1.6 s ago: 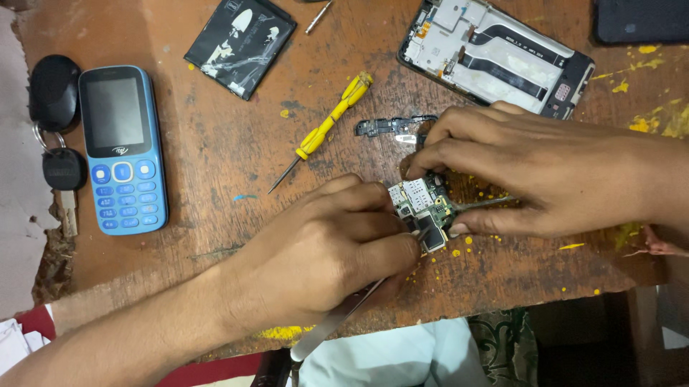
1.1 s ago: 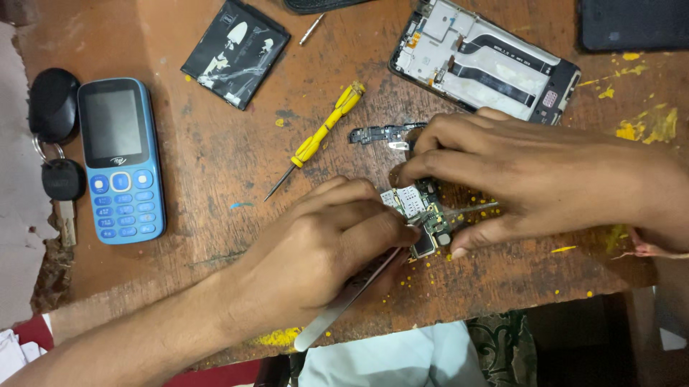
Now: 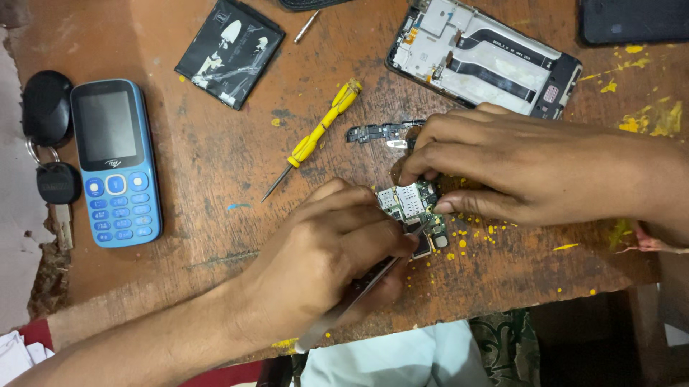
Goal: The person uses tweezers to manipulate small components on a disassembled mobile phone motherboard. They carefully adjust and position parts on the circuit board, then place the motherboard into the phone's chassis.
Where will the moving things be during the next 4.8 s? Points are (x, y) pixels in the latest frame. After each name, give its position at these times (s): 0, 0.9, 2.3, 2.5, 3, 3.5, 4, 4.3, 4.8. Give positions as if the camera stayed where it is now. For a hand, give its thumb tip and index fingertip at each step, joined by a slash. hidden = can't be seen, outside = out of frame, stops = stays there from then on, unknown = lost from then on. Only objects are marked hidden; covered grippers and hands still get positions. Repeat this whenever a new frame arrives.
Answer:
metal tweezers: (357, 293) (359, 295) (358, 284) (358, 285) (355, 282) (351, 268) (352, 276) stops
left hand: (398, 277)/(406, 249) (393, 278)/(401, 253) (396, 272)/(408, 249) (396, 272)/(406, 248) (391, 265)/(400, 246) (392, 260)/(400, 243) (390, 261)/(401, 243) (389, 259)/(399, 243) (395, 262)/(404, 240)

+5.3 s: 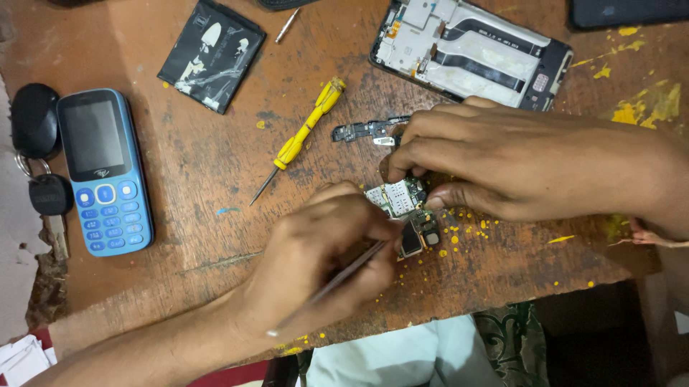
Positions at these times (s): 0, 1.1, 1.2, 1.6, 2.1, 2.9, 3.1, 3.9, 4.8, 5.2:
metal tweezers: (340, 278) (338, 331) (336, 331) (329, 344) (328, 295) (317, 278) (313, 278) (314, 266) (321, 270) (338, 276)
left hand: (383, 255)/(391, 236) (381, 292)/(360, 290) (379, 295)/(359, 289) (372, 299)/(351, 298) (377, 248)/(356, 243) (361, 244)/(355, 234) (352, 243)/(343, 238) (355, 236)/(342, 232) (356, 242)/(347, 232) (365, 247)/(354, 239)
right hand: (447, 206)/(396, 172) (445, 249)/(398, 172) (451, 242)/(408, 171) (449, 261)/(409, 171) (451, 262)/(398, 166) (456, 249)/(412, 145) (454, 244)/(415, 145) (450, 255)/(400, 164) (447, 260)/(393, 166) (443, 257)/(392, 168)

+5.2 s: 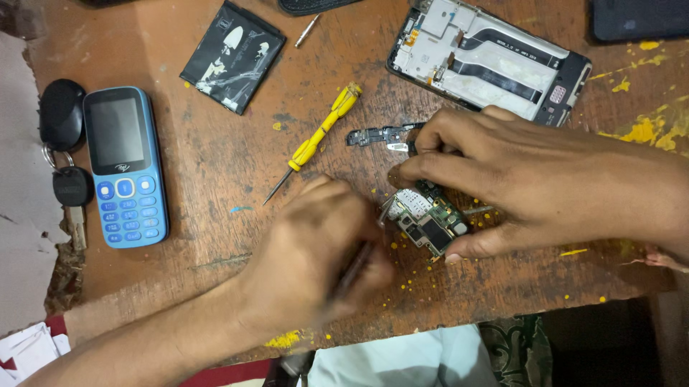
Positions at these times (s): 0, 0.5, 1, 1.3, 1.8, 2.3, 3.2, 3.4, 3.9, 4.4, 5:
metal tweezers: (347, 279) (327, 268) (369, 305) (328, 277) (330, 278) (353, 293) (395, 249) (397, 254) (344, 245) (378, 263) (356, 246)
green phone motherboard: (427, 218) (427, 219) (433, 219) (426, 220) (427, 220) (428, 219) (436, 217) (437, 214) (357, 203) (341, 179) (348, 180)
opened smartphone chassis: (489, 62) (489, 62) (489, 62) (489, 62) (489, 62) (489, 62) (492, 64) (494, 70) (497, 107) (496, 133) (485, 188)
left hand: (375, 252)/(364, 243) (366, 246)/(352, 234) (385, 271)/(372, 255) (369, 246)/(355, 234) (369, 243)/(363, 235) (375, 255)/(368, 246) (437, 274)/(420, 203) (426, 266)/(417, 204) (372, 228)/(335, 193) (384, 265)/(397, 210) (358, 240)/(370, 197)
right hand: (452, 265)/(404, 176) (455, 268)/(405, 176) (458, 268)/(406, 176) (456, 267)/(404, 177) (452, 271)/(403, 177) (453, 267)/(404, 174) (512, 156)/(546, 35) (528, 161)/(567, 43) (531, 191)/(571, 62) (508, 163)/(497, 50) (513, 224)/(431, 146)

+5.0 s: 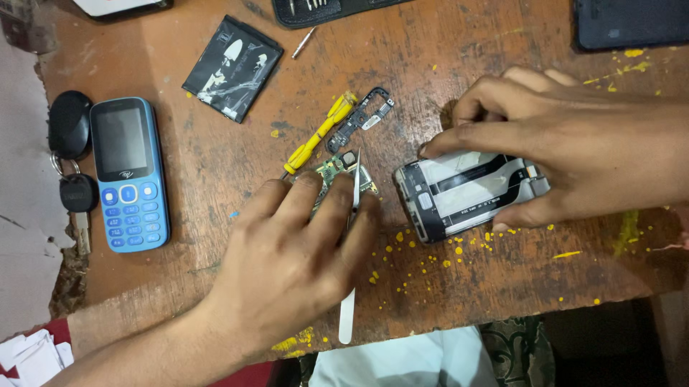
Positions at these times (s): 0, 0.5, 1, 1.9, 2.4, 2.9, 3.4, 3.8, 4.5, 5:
metal tweezers: (351, 247) (325, 236) (330, 238) (383, 215) (425, 245) (403, 291) (389, 292) stops
green phone motherboard: (342, 183) (340, 183) (344, 174) (398, 178) (449, 205) (471, 191) (474, 199) (473, 198) (461, 203) (462, 205)
opened smartphone chassis: (479, 190) (484, 193) (485, 197) (430, 253) (442, 263) (449, 249) (443, 243) (439, 242) (431, 246) (432, 245)
left hand: (353, 241)/(364, 199) (355, 223)/(320, 207) (318, 239)/(336, 183) (383, 228)/(384, 203) (409, 275)/(418, 237) (428, 340)/(414, 246) (413, 330)/(400, 241) (408, 321)/(388, 232) (409, 315)/(393, 233) (412, 317)/(394, 234)
right hand: (510, 226)/(427, 150) (525, 246)/(442, 156) (534, 232)/(446, 167) (484, 244)/(424, 161) (474, 262)/(394, 180) (511, 236)/(435, 161) (518, 252)/(436, 167) (509, 248)/(442, 166) (498, 254)/(433, 169) (511, 262)/(428, 174)

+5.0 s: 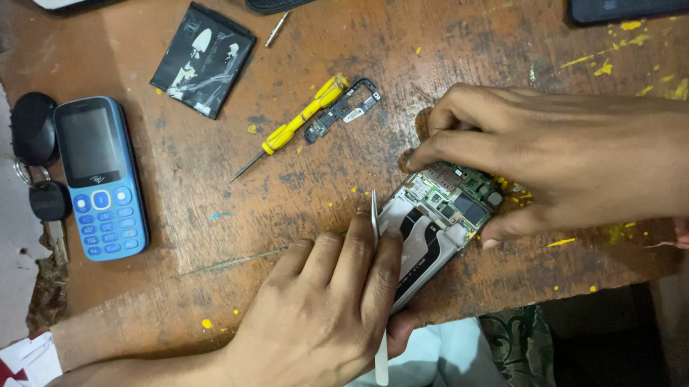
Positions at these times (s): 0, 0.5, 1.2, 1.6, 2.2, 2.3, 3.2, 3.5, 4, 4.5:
metal tweezers: (378, 288) (380, 289) (379, 289) (379, 289) (378, 289) (379, 290) (386, 292) (366, 282) (353, 284) (341, 230)
green phone motherboard: (455, 193) (456, 193) (458, 193) (456, 193) (465, 185) (469, 182) (499, 157) (453, 169) (463, 137) (455, 168)
opened smartphone chassis: (423, 241) (425, 239) (425, 241) (424, 241) (423, 240) (424, 240) (427, 241) (402, 233) (404, 234) (389, 246)
left hand: (406, 314)/(384, 229) (413, 315)/(384, 230) (410, 316)/(384, 234) (406, 317)/(382, 234) (408, 312)/(382, 233) (408, 312)/(383, 231) (409, 316)/(385, 236) (376, 297)/(358, 224) (390, 285)/(370, 220) (355, 259)/(363, 217)
right hand: (507, 250)/(419, 163) (508, 240)/(414, 151) (503, 239)/(410, 155) (509, 230)/(423, 152) (514, 224)/(449, 148) (515, 221)/(454, 142) (517, 166)/(512, 148) (513, 182)/(516, 169) (508, 155)/(521, 146) (509, 212)/(492, 189)

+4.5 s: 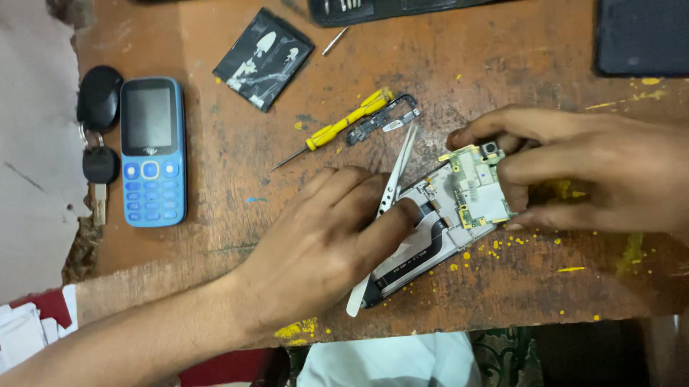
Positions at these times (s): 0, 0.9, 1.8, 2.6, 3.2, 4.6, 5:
metal tweezers: (382, 215) (379, 187) (417, 173) (413, 167) stops
green phone motherboard: (480, 185) (488, 199) (491, 200) (485, 208) (483, 211) stops
left hand: (391, 244)/(406, 206) (393, 210)/(408, 178) (429, 183)/(441, 162) (435, 169)/(449, 149) (435, 176)/(449, 152) (434, 184)/(448, 152) (438, 181)/(448, 153)
right hand: (527, 231)/(513, 209) (516, 238)/(454, 159) (525, 239)/(471, 153) (518, 251)/(456, 167) (515, 254)/(455, 170) (515, 250)/(452, 170) (513, 252)/(451, 176)

